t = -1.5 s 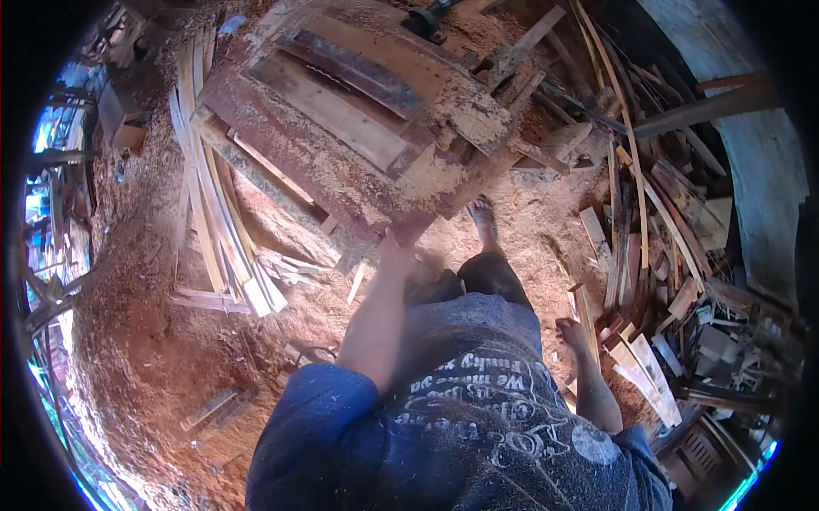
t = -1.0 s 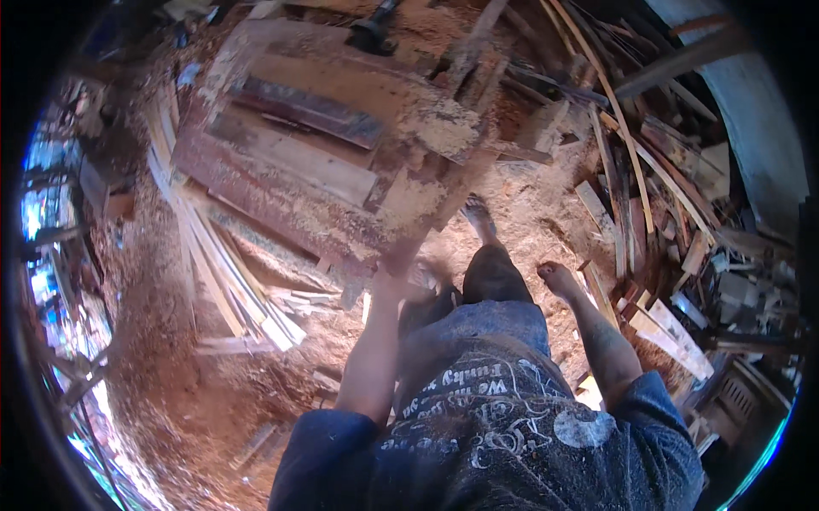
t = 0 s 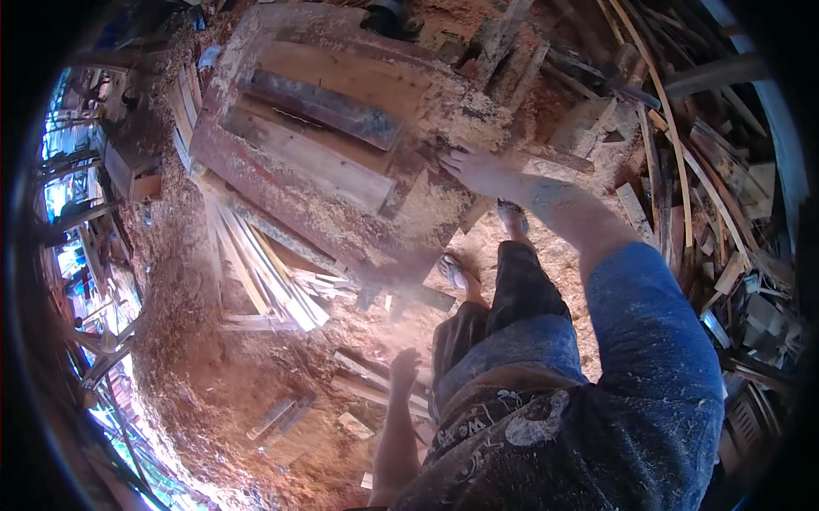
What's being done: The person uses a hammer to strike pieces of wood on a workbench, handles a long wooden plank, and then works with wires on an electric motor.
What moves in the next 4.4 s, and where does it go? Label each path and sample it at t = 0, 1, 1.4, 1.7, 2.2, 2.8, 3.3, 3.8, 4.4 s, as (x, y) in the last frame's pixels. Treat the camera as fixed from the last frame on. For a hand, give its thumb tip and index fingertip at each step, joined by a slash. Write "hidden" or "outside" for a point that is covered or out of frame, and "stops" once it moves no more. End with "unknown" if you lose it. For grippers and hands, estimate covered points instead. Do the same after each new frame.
left hand: (413, 358)/(415, 350) (409, 354)/(413, 345) (408, 352)/(411, 343) (397, 340)/(400, 333) (377, 287)/(379, 287) (452, 317)/(450, 314) (556, 359)/(555, 352) (590, 288)/(592, 290) (643, 277)/(638, 274)
right hand: (463, 177)/(450, 169) (414, 166)/(412, 160) (449, 182)/(442, 157) (509, 215)/(511, 210) (545, 373)/(546, 372) (564, 367)/(569, 367) (579, 392)/(578, 391) (568, 394)/(569, 391) (568, 383)/(560, 384)

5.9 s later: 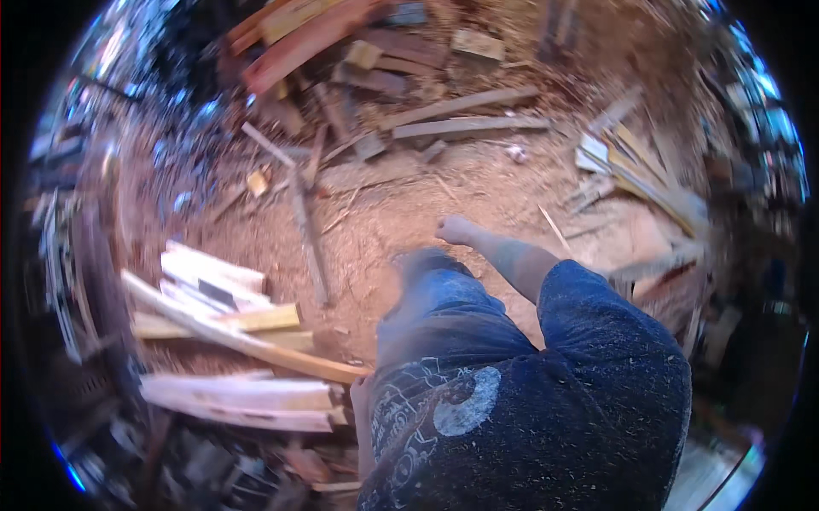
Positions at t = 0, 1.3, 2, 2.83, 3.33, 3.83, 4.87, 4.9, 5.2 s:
long reddish-brown wooden plank: hidden (583, 225) (583, 225) (583, 225) (583, 225) (606, 221) (647, 283) (646, 281) (622, 242)
left hand: (370, 374)/(371, 374) (323, 298)/(322, 298) (554, 191)/(544, 189) (599, 164)/(594, 161) (598, 162)/(597, 161) (596, 164)/(593, 163) (622, 134)/(618, 132) (627, 138)/(623, 136) (655, 198)/(669, 207)
right hand: (438, 235)/(442, 232) (507, 304)/(507, 308) (600, 301)/(597, 302) (594, 228)/(588, 230) (577, 227)/(578, 236) (594, 219)/(589, 219) (643, 295)/(647, 303) (643, 297)/(647, 305) (598, 295)/(607, 300)

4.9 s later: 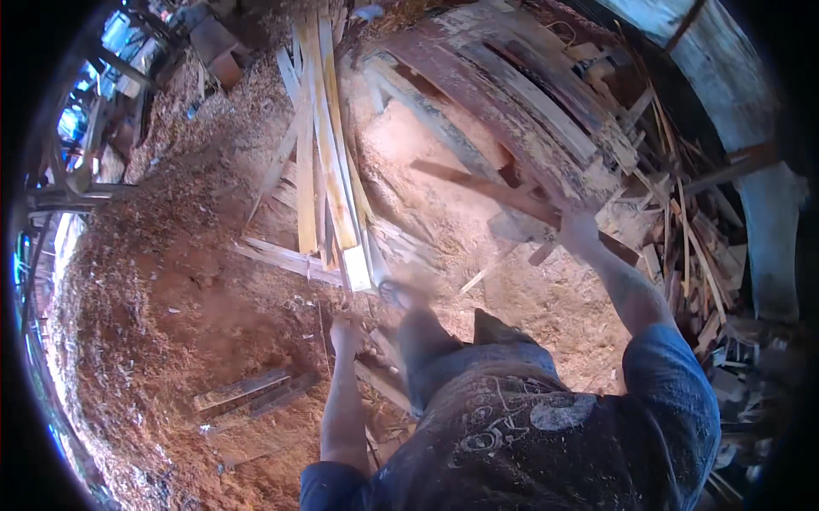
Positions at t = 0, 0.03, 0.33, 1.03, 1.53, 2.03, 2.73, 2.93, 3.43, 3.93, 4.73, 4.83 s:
long reddish-brown wooden plank: (527, 204) (529, 212) (540, 323) (585, 320) (585, 271) (553, 258) (537, 248) (531, 244) (512, 252) (512, 233) (524, 232) (520, 235)
sawdust-covered wooden saw tabletop: (527, 96) (527, 96) (527, 96) (527, 96) (527, 96) (530, 120) (540, 120) (542, 122) (533, 123) stops
left hand: (357, 320)/(353, 319) (360, 316)/(356, 314) (478, 326)/(478, 302) (569, 345)/(558, 328) (523, 255)/(514, 252) (558, 208)/(550, 207) (565, 175)/(566, 188) (565, 181)/(566, 187) (546, 180)/(540, 186) (543, 178)/(538, 185) (535, 179)/(535, 185) (527, 178)/(529, 185)
right hand: (558, 225)/(561, 209) (563, 230)/(567, 213) (603, 334)/(605, 320) (614, 345)/(604, 336) (587, 275)/(585, 273) (554, 268)/(550, 267) (544, 258)/(541, 258) (538, 259)/(535, 261) (521, 274)/(516, 276) (527, 245)/(522, 245) (550, 216)/(545, 213) (547, 213)/(540, 212)

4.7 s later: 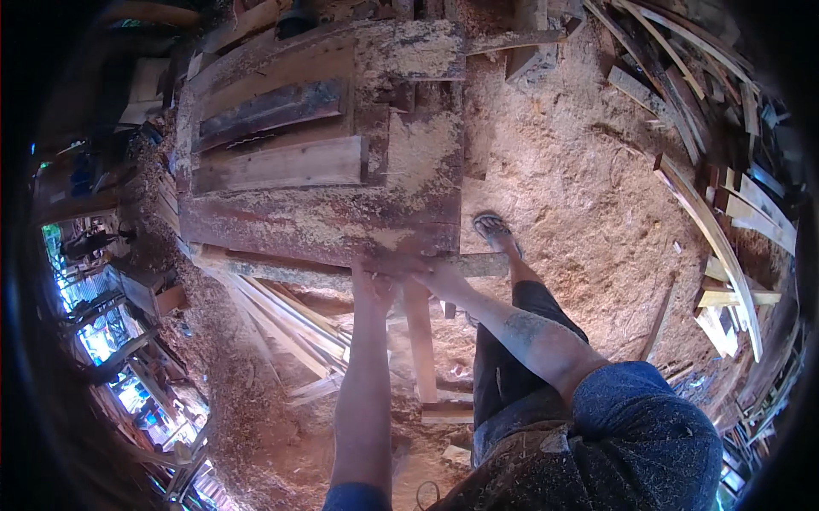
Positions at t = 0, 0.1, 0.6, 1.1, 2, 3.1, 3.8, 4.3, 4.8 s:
long reddish-brown wooden plank: (416, 300) (411, 309) (442, 302) (427, 302) (395, 319) (387, 311) (367, 373) (407, 392) (407, 392)
sawdust-covered wooden saw tabletop: (317, 141) (314, 146) (319, 140) (321, 138) (300, 170) stops
left hand: (362, 254)/(376, 245) (358, 255)/(373, 247) (363, 251)/(377, 248) (366, 246)/(381, 250) (439, 379)/(420, 375) (425, 364)/(409, 361) (407, 367)/(385, 362) (448, 383)/(444, 377) (529, 350)/(516, 343)
right hand: (417, 274)/(413, 267) (411, 276)/(408, 272) (437, 277)/(438, 268) (428, 277)/(433, 268) (421, 325)/(423, 320) (414, 340)/(418, 339) (586, 282)/(589, 284) (622, 332)/(627, 327) (669, 258)/(667, 266)

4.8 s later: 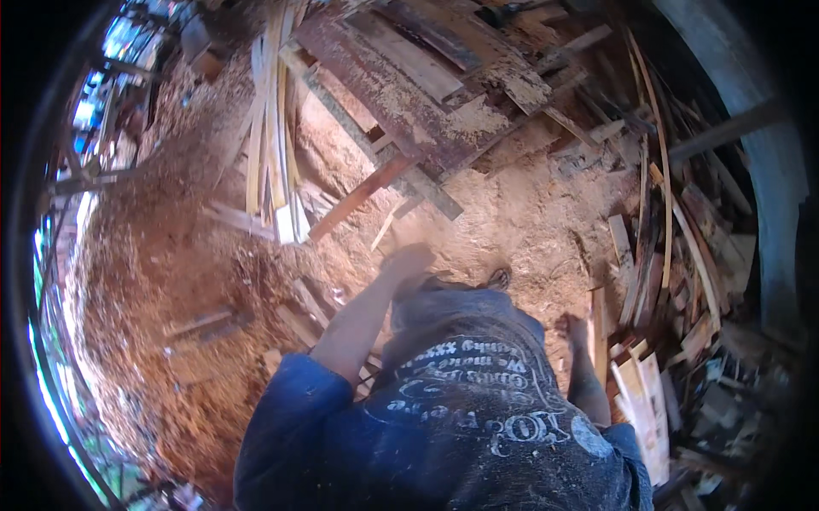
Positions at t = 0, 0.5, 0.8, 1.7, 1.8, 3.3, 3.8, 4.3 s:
long reddish-brown wooden plank: (367, 190) (367, 190) (348, 169) (373, 175) (374, 168) (358, 163) (371, 166) (367, 177)
left hand: (433, 266)/(427, 258) (359, 242)/(360, 248) (335, 188)/(335, 195) (380, 194)/(385, 195) (384, 187)/(386, 187) (334, 208)/(335, 203) (384, 196)/(380, 182) (363, 223)/(362, 220)
right hand: (564, 312)/(559, 317) (505, 229)/(512, 233) (390, 158)/(392, 151) (388, 165)/(393, 162) (388, 161)/(392, 156) (387, 165)/(389, 160) (385, 160)/(386, 154) (394, 161)/(395, 156)

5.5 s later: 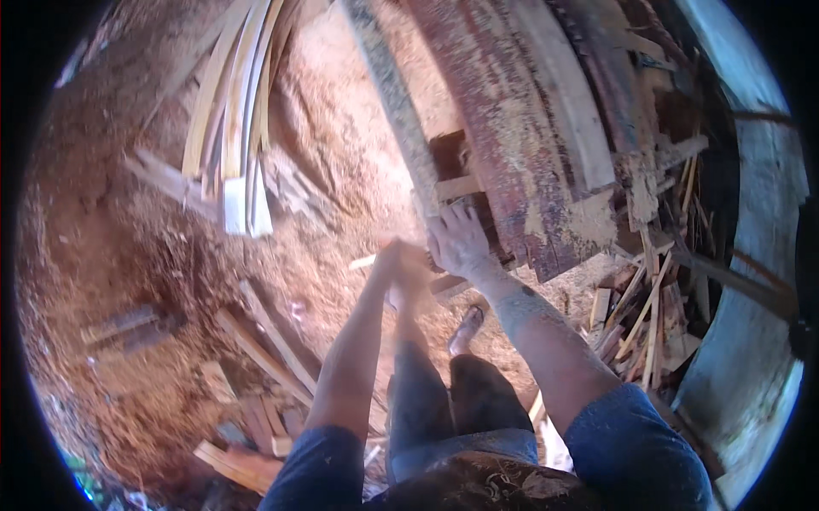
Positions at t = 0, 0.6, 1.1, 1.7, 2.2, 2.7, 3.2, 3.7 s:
long reddish-brown wooden plank: (415, 257) (442, 243) (442, 243) (442, 243) hidden hidden hidden hidden
hammer with wooden handle: hidden (672, 243) (672, 243) (672, 243) (672, 243) (673, 227) (665, 264) (563, 268)
left hand: (397, 238)/(404, 242) (336, 345)/(329, 337) (515, 429)/(507, 419) (602, 293)/(592, 284) (540, 113)/(516, 91) (567, 118)/(542, 102) (570, 119)/(539, 107) (586, 116)/(557, 88)
right hand: (436, 234)/(438, 223) (477, 356)/(476, 347) (576, 381)/(575, 382) (577, 361)/(574, 364) (678, 259)/(686, 256) (681, 244)/(682, 241) (664, 286)/(663, 284) (580, 286)/(582, 284)

